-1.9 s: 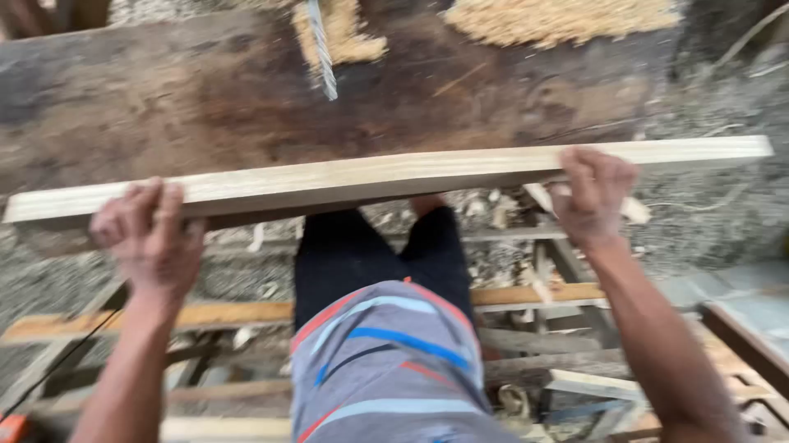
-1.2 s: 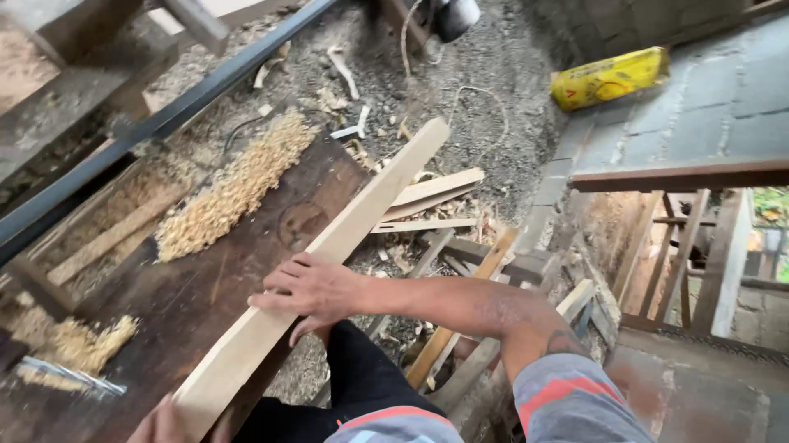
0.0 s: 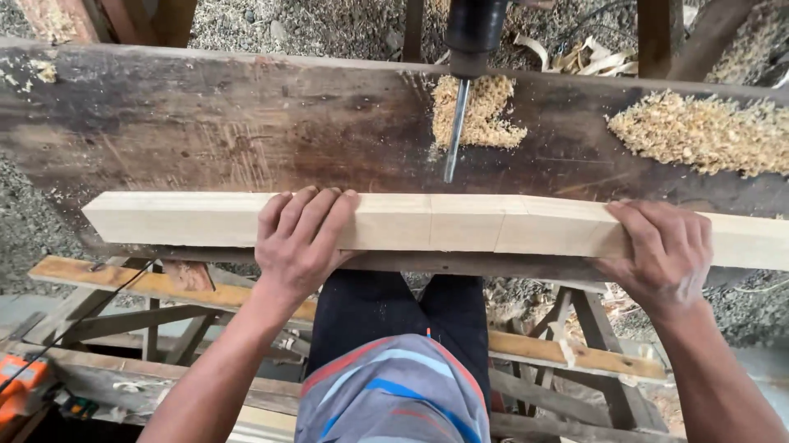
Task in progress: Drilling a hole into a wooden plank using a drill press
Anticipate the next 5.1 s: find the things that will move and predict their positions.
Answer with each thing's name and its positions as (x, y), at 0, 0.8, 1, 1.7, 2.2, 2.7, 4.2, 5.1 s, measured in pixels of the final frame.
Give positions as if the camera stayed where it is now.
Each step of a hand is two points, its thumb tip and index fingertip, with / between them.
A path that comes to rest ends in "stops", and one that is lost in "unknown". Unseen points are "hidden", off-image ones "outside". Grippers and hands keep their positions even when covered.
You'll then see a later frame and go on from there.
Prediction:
long pale wooden plank: (475, 224) (484, 203) (483, 202) (482, 196) (482, 194) (485, 193) (483, 163) (485, 148)
left hand: (360, 240)/(351, 192) (371, 219)/(359, 170) (372, 224)/(359, 168) (356, 189)/(358, 166) (351, 178)/(357, 166) (366, 193)/(360, 163) (359, 134)/(362, 133) (366, 119)/(365, 117)
right hand: (591, 260)/(622, 203) (601, 247)/(635, 189) (602, 244)/(638, 187) (562, 228)/(586, 179) (567, 229)/(584, 176) (565, 228)/(589, 175) (567, 201)/(588, 156) (574, 184)/(593, 140)

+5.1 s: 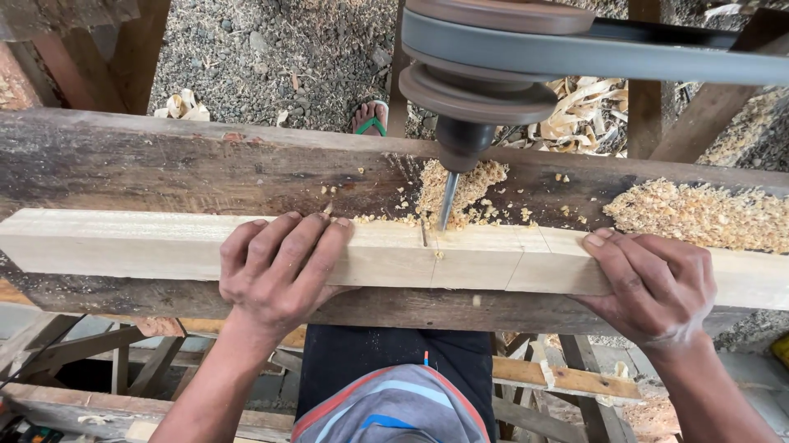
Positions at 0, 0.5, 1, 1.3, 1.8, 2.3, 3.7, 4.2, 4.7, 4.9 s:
long pale wooden plank: (476, 256) (481, 266) (451, 300) (419, 293) (413, 282) (412, 281) (402, 271) (404, 265) stops
left hand: (344, 230)/(343, 225) (362, 251)/(343, 236) (339, 309)/(322, 275) (323, 281)/(327, 264) (315, 273)/(316, 254) (309, 272)/(312, 251) (293, 270)/(302, 239) (293, 254)/(302, 233) (291, 242)/(301, 226) (293, 232)/(304, 223)
right hand: (569, 288)/(590, 241) (561, 298)/(594, 251) (562, 295)/(573, 282) (527, 326)/(561, 286) (537, 305)/(557, 274) (541, 297)/(556, 270) (526, 308)/(556, 263) (532, 291)/(562, 255) (564, 260)/(569, 249) (549, 276)/(570, 247)

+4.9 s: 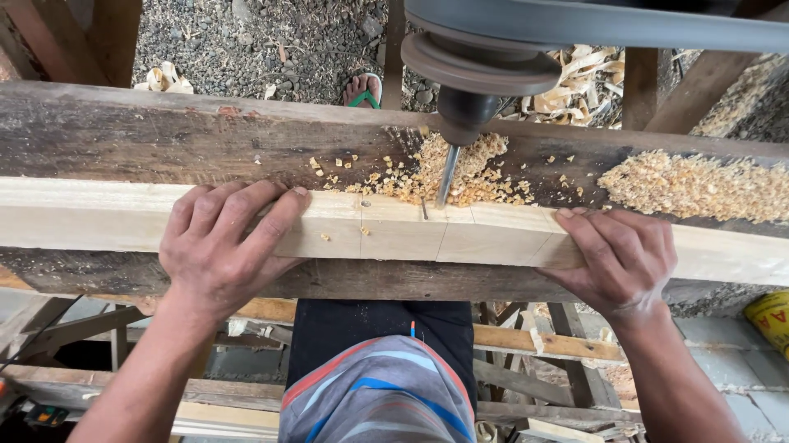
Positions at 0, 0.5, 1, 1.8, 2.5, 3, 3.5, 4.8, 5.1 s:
long pale wooden plank: (407, 230) (408, 239) (423, 264) (450, 252) (457, 245) (457, 241) (451, 240) (452, 247) (448, 252)
left hand: (293, 204)/(304, 195) (307, 226)/(300, 212) (345, 274)/(333, 240) (358, 247)/(360, 229) (371, 255)/(366, 218) (368, 256)/(362, 212) (357, 249)/(352, 208) (368, 277)/(353, 226) (358, 266)/(354, 231)
right hand: (543, 242)/(563, 214) (532, 274)/(563, 226) (494, 291)/(537, 248) (519, 282)/(547, 232) (520, 263)/(554, 222) (523, 268)/(558, 216) (523, 266)/(562, 211) (526, 274)/(561, 216) (521, 281)/(556, 223)

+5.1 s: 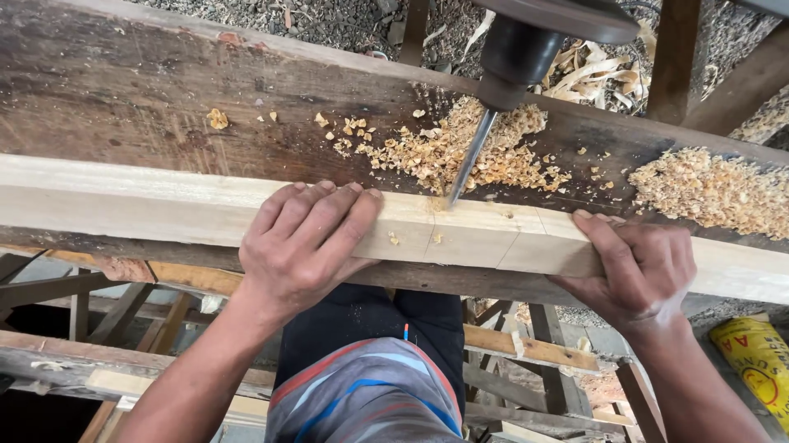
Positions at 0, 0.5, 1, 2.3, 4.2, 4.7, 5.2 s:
long pale wooden plank: (473, 234) (472, 239) (483, 236) (536, 333) hidden hidden (506, 264)
left hand: (379, 236)/(375, 196) (381, 237)/(377, 203) (378, 216)/(384, 197) (418, 344)/(392, 299) unknown
right hand: (542, 275)/(589, 216) (541, 277)/(585, 223) (554, 280)/(593, 220) (570, 346)/(614, 298) unknown

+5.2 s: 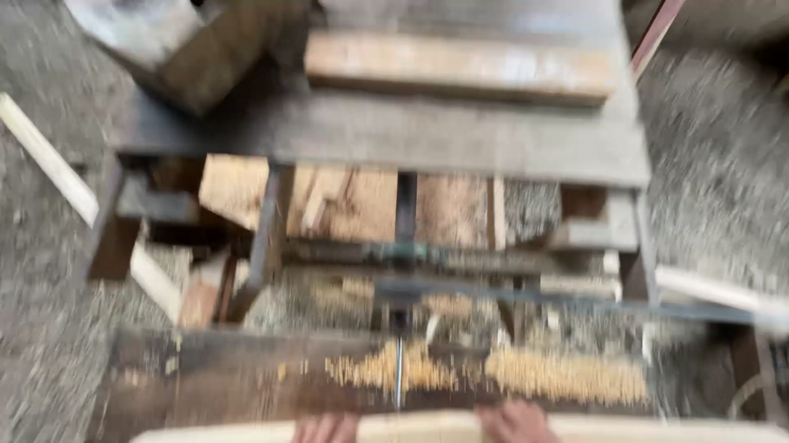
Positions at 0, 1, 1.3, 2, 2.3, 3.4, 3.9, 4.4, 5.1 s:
long pale wooden plank: (425, 429) (427, 423) (423, 411) (422, 391) (423, 391) (422, 373) (423, 386) (422, 383) (420, 377)
left hand: outside/(358, 410) (384, 428)/(368, 402) (378, 417)/(366, 390) (376, 394)/(366, 369) (379, 392)/(367, 367) (379, 366)/(371, 346) (380, 387)/(368, 365) (379, 385)/(368, 363) (381, 377)/(369, 353)
right hand: outside/(485, 429) outside/(487, 410) (485, 435)/(484, 397) (480, 417)/(481, 384) (484, 417)/(483, 384) (477, 404)/(483, 365) (477, 401)/(481, 373) (472, 407)/(479, 371) (474, 391)/(480, 364)

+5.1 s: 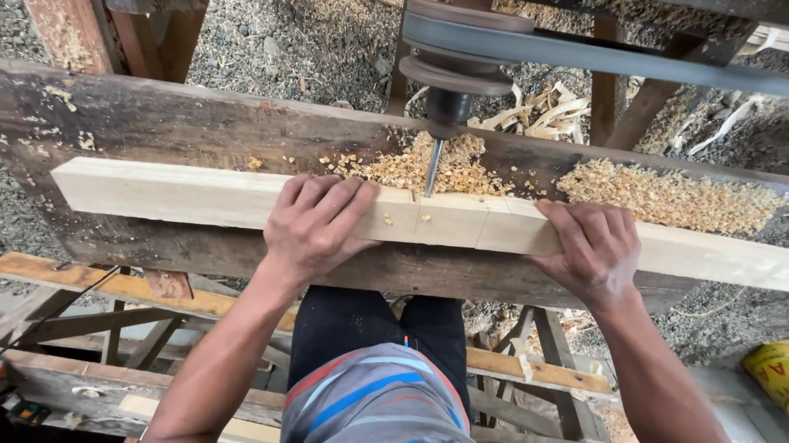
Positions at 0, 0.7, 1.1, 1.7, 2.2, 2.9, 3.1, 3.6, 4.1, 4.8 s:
long pale wooden plank: (451, 220) (457, 222) (460, 223) (458, 223) (454, 226) (439, 227) (433, 227) (432, 224) (435, 227) (446, 216)
left hand: (391, 233)/(374, 185) (404, 230)/(379, 189) (406, 229)/(383, 191) (406, 239)/(382, 192) (403, 227)/(380, 194) (372, 223)/(369, 205) (361, 207)/(365, 205) (363, 215)/(364, 203) (373, 216)/(363, 201) (373, 207)/(372, 188)
right hand: (525, 235)/(549, 203) (525, 234)/(553, 207) (521, 239)/(552, 209) (520, 238)/(555, 209) (520, 251)/(546, 212) (506, 261)/(526, 216) (496, 260)/(519, 220) (496, 257)/(516, 217) (495, 254)/(517, 216) (504, 240)/(529, 207)

